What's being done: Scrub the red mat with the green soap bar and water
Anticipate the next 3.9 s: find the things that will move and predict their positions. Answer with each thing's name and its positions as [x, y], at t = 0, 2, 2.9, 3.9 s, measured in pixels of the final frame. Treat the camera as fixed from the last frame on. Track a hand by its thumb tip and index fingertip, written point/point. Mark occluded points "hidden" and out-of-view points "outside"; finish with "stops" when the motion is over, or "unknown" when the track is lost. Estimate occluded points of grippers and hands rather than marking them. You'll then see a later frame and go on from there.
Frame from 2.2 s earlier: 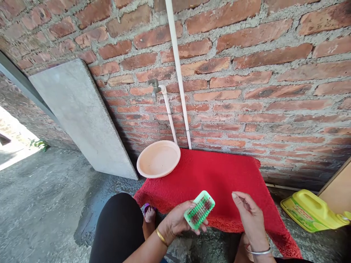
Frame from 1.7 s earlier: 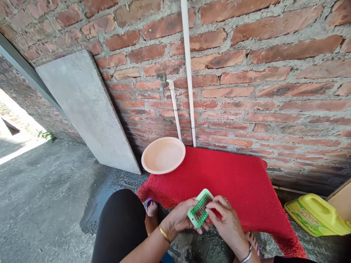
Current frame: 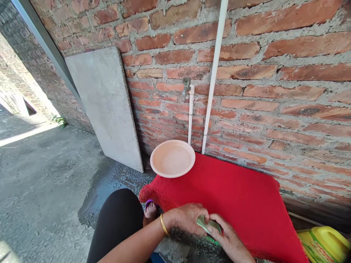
green scrub brush: [209, 226] hidden [270, 179] hidden
left hand: [205, 239]/[209, 228] [198, 191]/[198, 181] stops

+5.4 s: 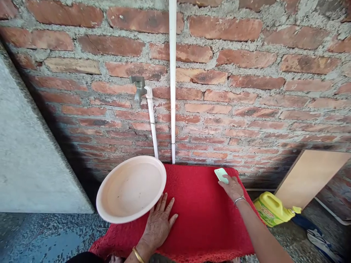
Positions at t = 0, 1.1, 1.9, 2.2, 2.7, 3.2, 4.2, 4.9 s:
green scrub brush: [222, 175] [257, 198] [225, 193] [209, 197] [181, 203] [264, 216] [236, 217] [176, 208]
left hand: [173, 213]/[173, 199] [175, 212]/[175, 199] [168, 216]/[168, 203] [169, 218]/[168, 204] [164, 220]/[162, 207] [165, 221]/[166, 207] [141, 225]/[147, 221] [140, 227]/[144, 222]
right hand: [222, 180]/[224, 176] [252, 200]/[253, 198] [224, 199]/[225, 194] unknown

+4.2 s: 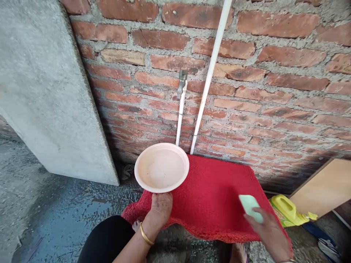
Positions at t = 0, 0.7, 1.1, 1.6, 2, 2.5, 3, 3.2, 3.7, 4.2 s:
green scrub brush: [251, 208] [196, 191] [208, 186] [210, 177] [286, 204] [282, 213] [282, 210] [262, 189] [256, 184] [189, 159]
left hand: [165, 199]/[168, 198] [164, 201]/[166, 198] [182, 208]/[183, 197] [184, 203]/[187, 189] [184, 200]/[186, 189] [184, 200]/[184, 188] [184, 200]/[184, 188] [183, 200]/[184, 188] [185, 201]/[187, 189] [185, 203]/[187, 189]
right hand: [235, 213]/[236, 209] [192, 198]/[194, 196] [205, 191]/[207, 190] [208, 183]/[210, 179] [278, 205]/[282, 208] [278, 216]/[280, 217] [278, 210]/[278, 213] [259, 193]/[260, 192] [254, 187]/[256, 186] [188, 167]/[188, 162]

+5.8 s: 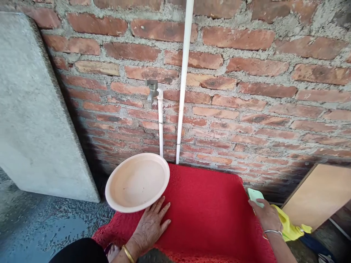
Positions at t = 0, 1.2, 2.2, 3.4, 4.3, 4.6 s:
green scrub brush: [256, 197] [243, 189] [268, 212] [240, 219] [193, 227] [176, 230]
right hand: [248, 196]/[253, 199] [238, 192]/[242, 192] [262, 212]/[267, 215] [236, 229]/[237, 224] unknown

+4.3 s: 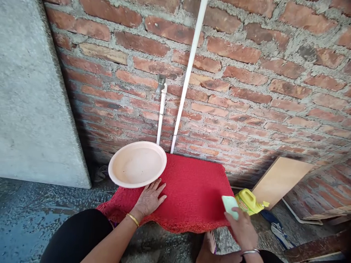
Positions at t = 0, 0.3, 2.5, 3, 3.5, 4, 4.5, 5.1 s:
green scrub brush: [184, 201] [171, 204] [238, 205] [250, 214] [220, 212] [187, 211] [214, 211] [185, 198]
left hand: [164, 195]/[165, 184] [162, 192]/[165, 184] [160, 192]/[163, 184] [161, 192]/[163, 184] [162, 192]/[164, 184] [162, 192]/[164, 184] [160, 194]/[163, 187] [137, 197]/[143, 197]

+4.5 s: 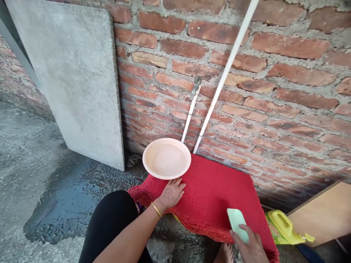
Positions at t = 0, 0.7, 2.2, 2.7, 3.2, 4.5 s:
green scrub brush: [238, 224] [207, 201] [240, 212] [242, 214] [246, 217] [221, 188]
left hand: [182, 191]/[185, 185] [163, 189]/[168, 189] [172, 165]/[171, 166] [228, 162]/[222, 168] [221, 166]/[217, 171] [185, 199]/[185, 183]
right hand: [236, 235]/[236, 228] [204, 207]/[206, 204] [236, 220]/[235, 216] [240, 219]/[239, 217] [244, 222]/[242, 219] [219, 194]/[221, 192]

